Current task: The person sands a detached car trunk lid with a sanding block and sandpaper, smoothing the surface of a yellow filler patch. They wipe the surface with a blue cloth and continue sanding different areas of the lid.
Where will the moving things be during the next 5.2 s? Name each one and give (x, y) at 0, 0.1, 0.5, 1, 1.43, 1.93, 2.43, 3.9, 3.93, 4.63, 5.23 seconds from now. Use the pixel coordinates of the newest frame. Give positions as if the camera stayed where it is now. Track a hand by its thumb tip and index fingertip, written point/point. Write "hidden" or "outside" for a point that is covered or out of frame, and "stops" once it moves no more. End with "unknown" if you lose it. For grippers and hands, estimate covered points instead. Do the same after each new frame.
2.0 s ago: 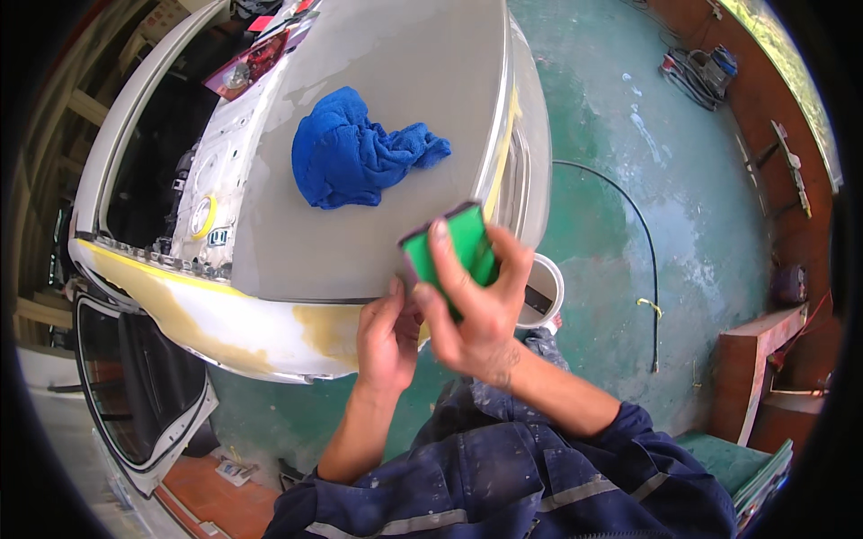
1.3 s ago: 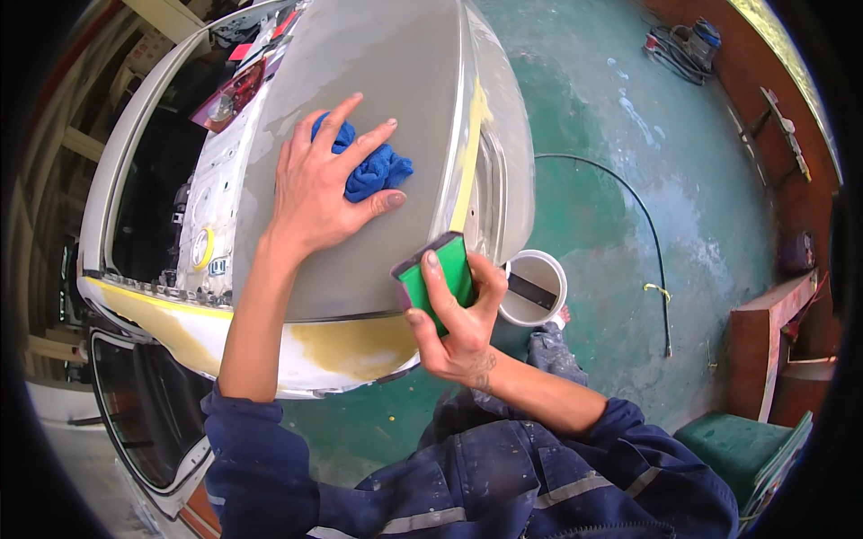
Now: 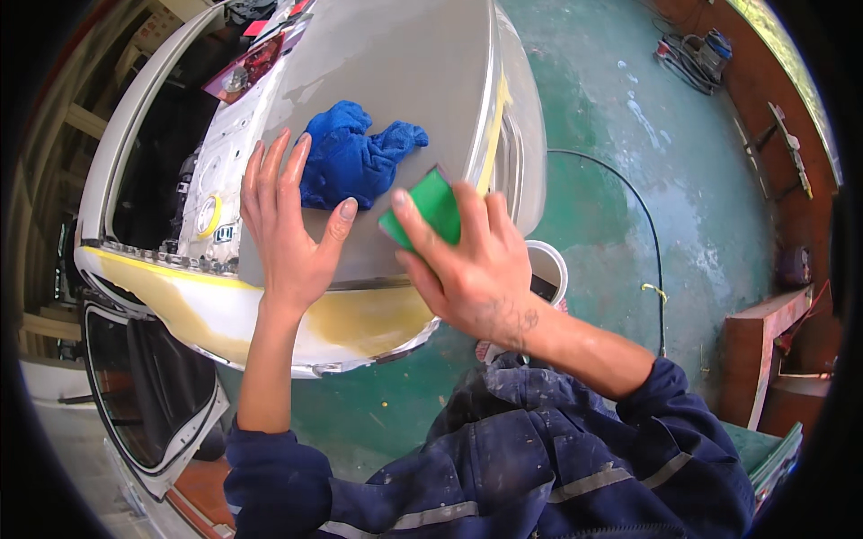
green sanding block: (429, 218) (434, 140) (530, 358) (566, 273) (595, 216) (596, 229) (583, 260) (502, 224) (494, 223) (475, 259) (473, 246)
purple sandpaper sheet: (405, 205) (412, 131) (492, 332) (541, 258) (530, 244) (565, 225) (544, 262) (511, 187) (499, 187) (438, 280) (449, 225)
blue cloth: (351, 156) (351, 156) (351, 156) (351, 156) (351, 156) (351, 156) (351, 156) (364, 142) (362, 136) (402, 141) (415, 168)
left hand: (352, 199)/(307, 139) (338, 223)/(300, 174) (528, 382)/(537, 331) (545, 265)/(558, 224) (534, 235)/(527, 210) (574, 218)/(513, 179) (538, 267)/(550, 229) (460, 198)/(462, 175) (461, 193)/(466, 168) (451, 220)/(441, 218) (420, 180)/(443, 151)
right hand: (421, 246)/(407, 189) (428, 185)/(428, 121) (517, 283)/(494, 259) (575, 307)/(575, 213) (622, 186)/(586, 154) (616, 198)/(576, 160) (576, 244)/(568, 188) (443, 260)/(462, 215) (443, 255)/(462, 209) (445, 254)/(479, 218) (450, 227)/(487, 197)

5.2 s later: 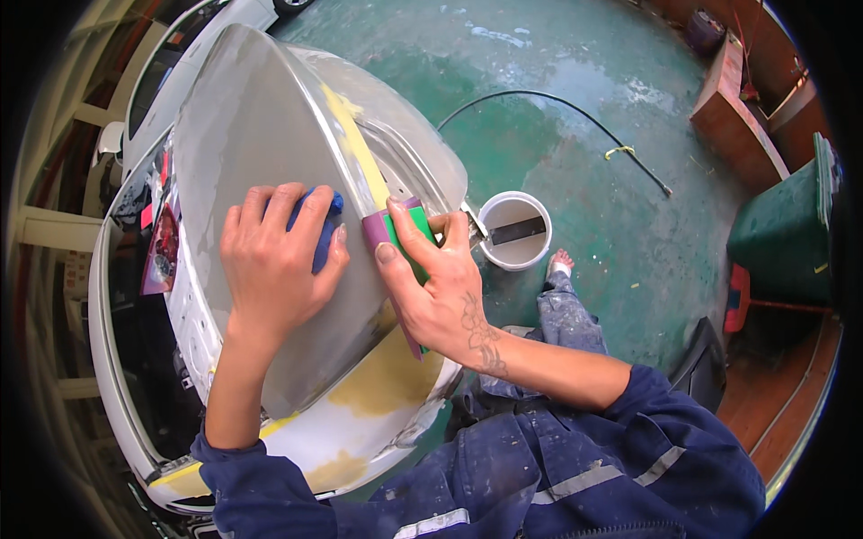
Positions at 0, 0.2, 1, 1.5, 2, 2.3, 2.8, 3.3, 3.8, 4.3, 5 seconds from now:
green sanding block: (414, 249) (404, 163) (406, 196) (427, 265) (404, 196) (396, 134) (478, 218) (425, 262) (384, 206) (404, 161) (435, 259)
purple sandpaper sheet: (380, 249) (380, 189) (380, 201) (392, 261) (369, 190) (372, 122) (462, 226) (395, 257) (353, 194) (378, 152) (407, 250)
blue cloth: (313, 226) (306, 225) (299, 243) (299, 243) (299, 243) (299, 243) (299, 243) (311, 263) (308, 237) (311, 244) (359, 236)
left hand: (329, 233)/(325, 195) (330, 240)/(315, 176) (371, 319)/(341, 287) (356, 317)/(361, 311) (354, 317)/(361, 313) (373, 324)/(370, 295) (410, 303)/(404, 234) (328, 332)/(301, 269) (313, 275)/(287, 217) (316, 275)/(299, 217) (390, 280)/(376, 259)
right hand: (380, 249)/(393, 201) (379, 159)/(394, 130) (380, 202)/(397, 159) (395, 288)/(404, 234) (381, 215)/(392, 169) (382, 133)/(394, 110) (463, 204)/(470, 175) (417, 305)/(405, 251) (372, 259)/(365, 195) (385, 185)/(394, 144) (417, 280)/(421, 237)

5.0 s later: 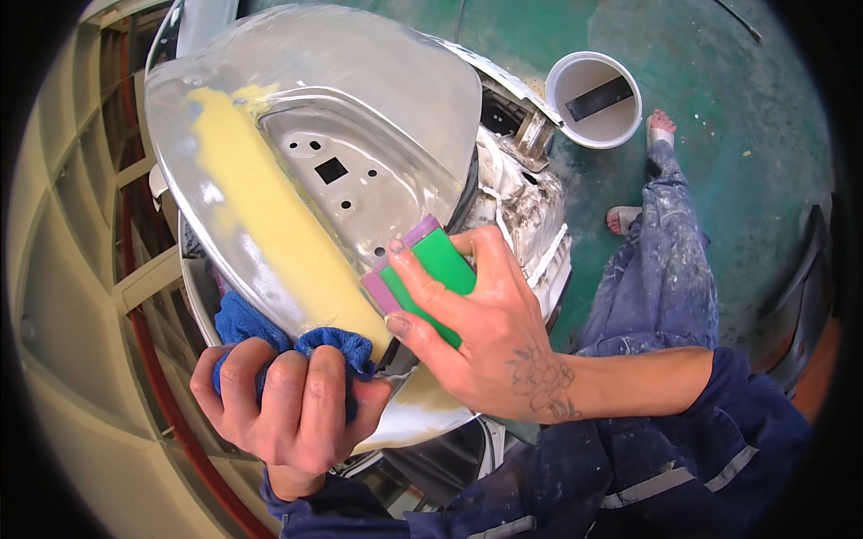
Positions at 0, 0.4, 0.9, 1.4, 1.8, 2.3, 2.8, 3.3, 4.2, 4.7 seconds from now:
green sanding block: (431, 280) (433, 274) (427, 274) (432, 321) (392, 372) (452, 266) (479, 227) (433, 299) (387, 336) (370, 338)
purple sandpaper sheet: (383, 286) (385, 281) (379, 274) (399, 327) (370, 393) (418, 269) (440, 221) (393, 308) (336, 325) (327, 315)
blue cloth: (283, 345) (268, 339) (273, 360) (258, 355) (258, 355) (272, 364) (270, 351) (273, 356) (258, 352) (258, 352)
left hand: (355, 362)/(322, 351) (335, 376)/(336, 336) (317, 393)/(244, 364) (357, 398)/(321, 364) (331, 403)/(307, 369) (295, 406)/(218, 371) (308, 370)/(239, 328) (329, 376)/(307, 388) (357, 366)/(297, 375) (355, 420)/(252, 385)
right hand: (410, 322)/(400, 256) (409, 314)/(401, 248) (380, 277)/(388, 211) (390, 335)/(414, 262) (374, 399)/(412, 289) (408, 298)/(470, 202) (440, 239)/(471, 155) (412, 334)/(403, 265) (377, 379)/(378, 275) (360, 375)/(354, 273)

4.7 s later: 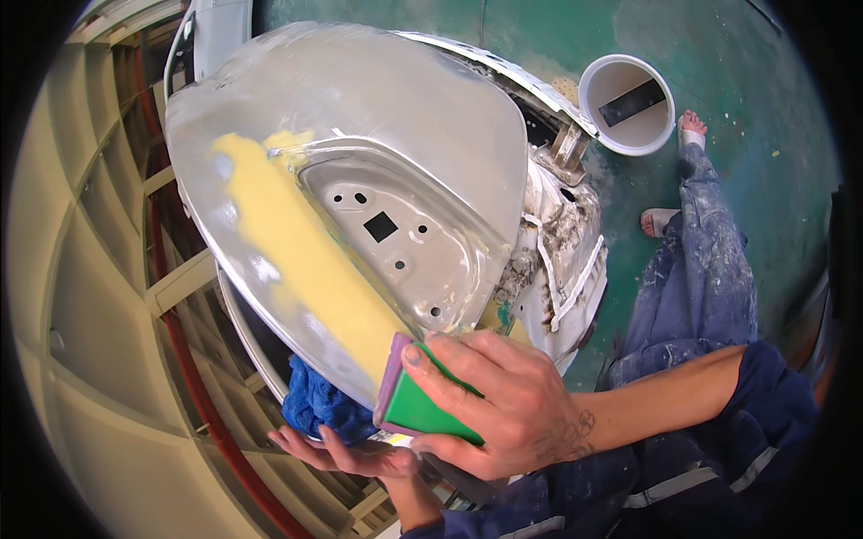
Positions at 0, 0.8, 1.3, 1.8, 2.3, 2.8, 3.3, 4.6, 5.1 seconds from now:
green sanding block: (431, 399) (402, 398) (342, 323) (295, 230) (282, 221) (290, 190) (366, 127) (329, 117) (347, 126)
purple sandpaper sheet: (391, 380) (361, 397) (306, 339) (267, 249) (264, 252) (274, 219) (346, 158) (310, 145) (323, 148)
blue cloth: (324, 403) (265, 389) (271, 373) (268, 348) (237, 310) (202, 246) (176, 257) stops
left hand: (411, 453)/(314, 429) (278, 386)/(268, 368) (344, 405)/(250, 370) (328, 364)/(261, 335) (248, 310)/(226, 330) (215, 245)/(189, 249) (418, 303)/(293, 290) (424, 311)/(307, 272) (422, 317)/(305, 275)
right hand: (421, 427)/(415, 345) (390, 428)/(356, 365) (345, 372)/(301, 296) (275, 257)/(263, 190) (276, 260)/(256, 187) (277, 221)/(269, 162) (372, 163)/(337, 116) (339, 156)/(301, 111) (339, 156)/(321, 111)

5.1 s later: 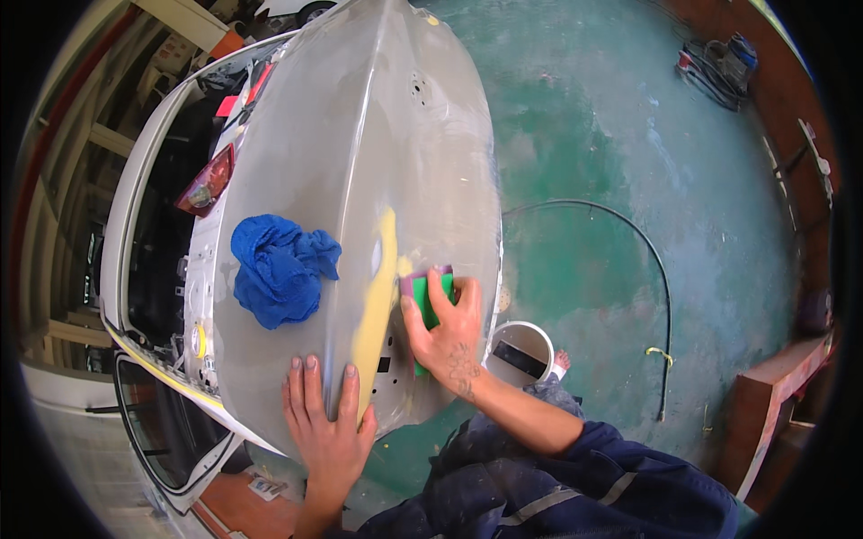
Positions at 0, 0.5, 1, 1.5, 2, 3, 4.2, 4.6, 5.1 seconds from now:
green sanding block: (431, 303) (434, 272) (423, 307) (420, 305) (458, 243) (387, 374) (349, 388) (355, 376) (379, 354)
purple sandpaper sheet: (407, 287) (416, 268) (401, 294) (398, 287) (432, 240) (369, 353) (335, 384) (342, 364) (366, 339)
blue cloth: (280, 268) (280, 268) (280, 268) (280, 268) (280, 268) (280, 268) (294, 349) (305, 348) (340, 313)
left hand: (360, 413)/(348, 370) (361, 410)/(349, 367) (361, 412)/(348, 368) (354, 412)/(340, 369) (325, 374)/(257, 308) (332, 347)/(242, 257) (291, 377)/(293, 370) (299, 379)/(296, 367) (331, 345)/(321, 326)
right hand: (408, 303)/(432, 271) (416, 253)/(443, 229) (400, 306)/(428, 271) (394, 293)/(433, 264) (448, 223)/(493, 217) (370, 397)/(387, 357) (344, 409)/(348, 377) (354, 405)/(359, 365) (370, 373)/(381, 338)

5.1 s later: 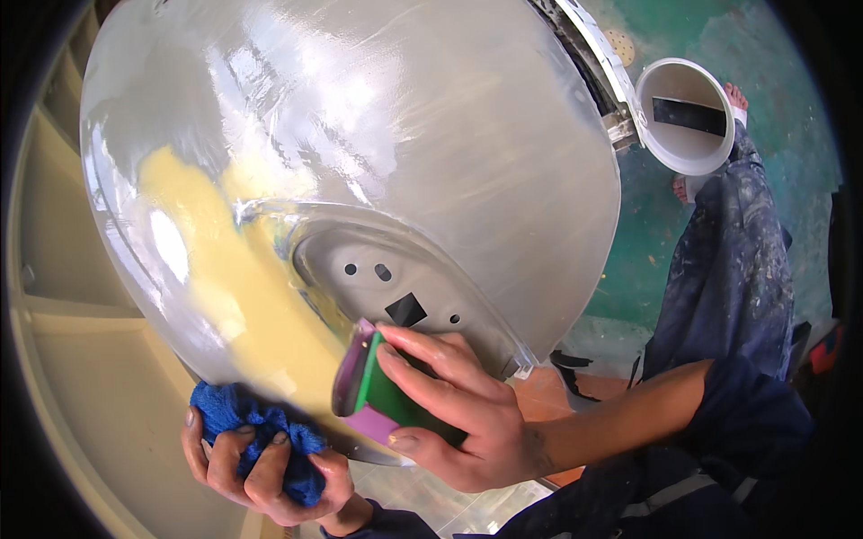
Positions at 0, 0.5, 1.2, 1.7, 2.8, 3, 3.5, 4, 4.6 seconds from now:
green sanding block: (402, 393) (455, 414) (390, 414) (308, 355) (488, 262) (427, 281) (353, 291) (331, 290) (334, 263)
purple sandpaper sheet: (357, 391) (415, 412) (342, 401) (256, 353) (458, 295) (378, 278) (307, 280) (278, 273) (280, 247)
blue cloth: (256, 434) (258, 444) (195, 386) (230, 398) stops
left hand: (307, 443)/(270, 442) (299, 466)/(266, 442) (218, 402)/(163, 378) (355, 462)/(243, 457) (351, 296)/(284, 224) (412, 370)/(348, 310) (434, 422)/(383, 384) (430, 437)/(379, 397) (406, 446)/(350, 426)
right hand: (398, 439)/(389, 363) (427, 471)/(444, 376) (372, 444)/(361, 379) (298, 388)/(277, 302) (441, 289)/(469, 170) (401, 288)/(416, 204) (334, 294)/(342, 243) (315, 289)/(320, 239) (311, 274)/(325, 217)

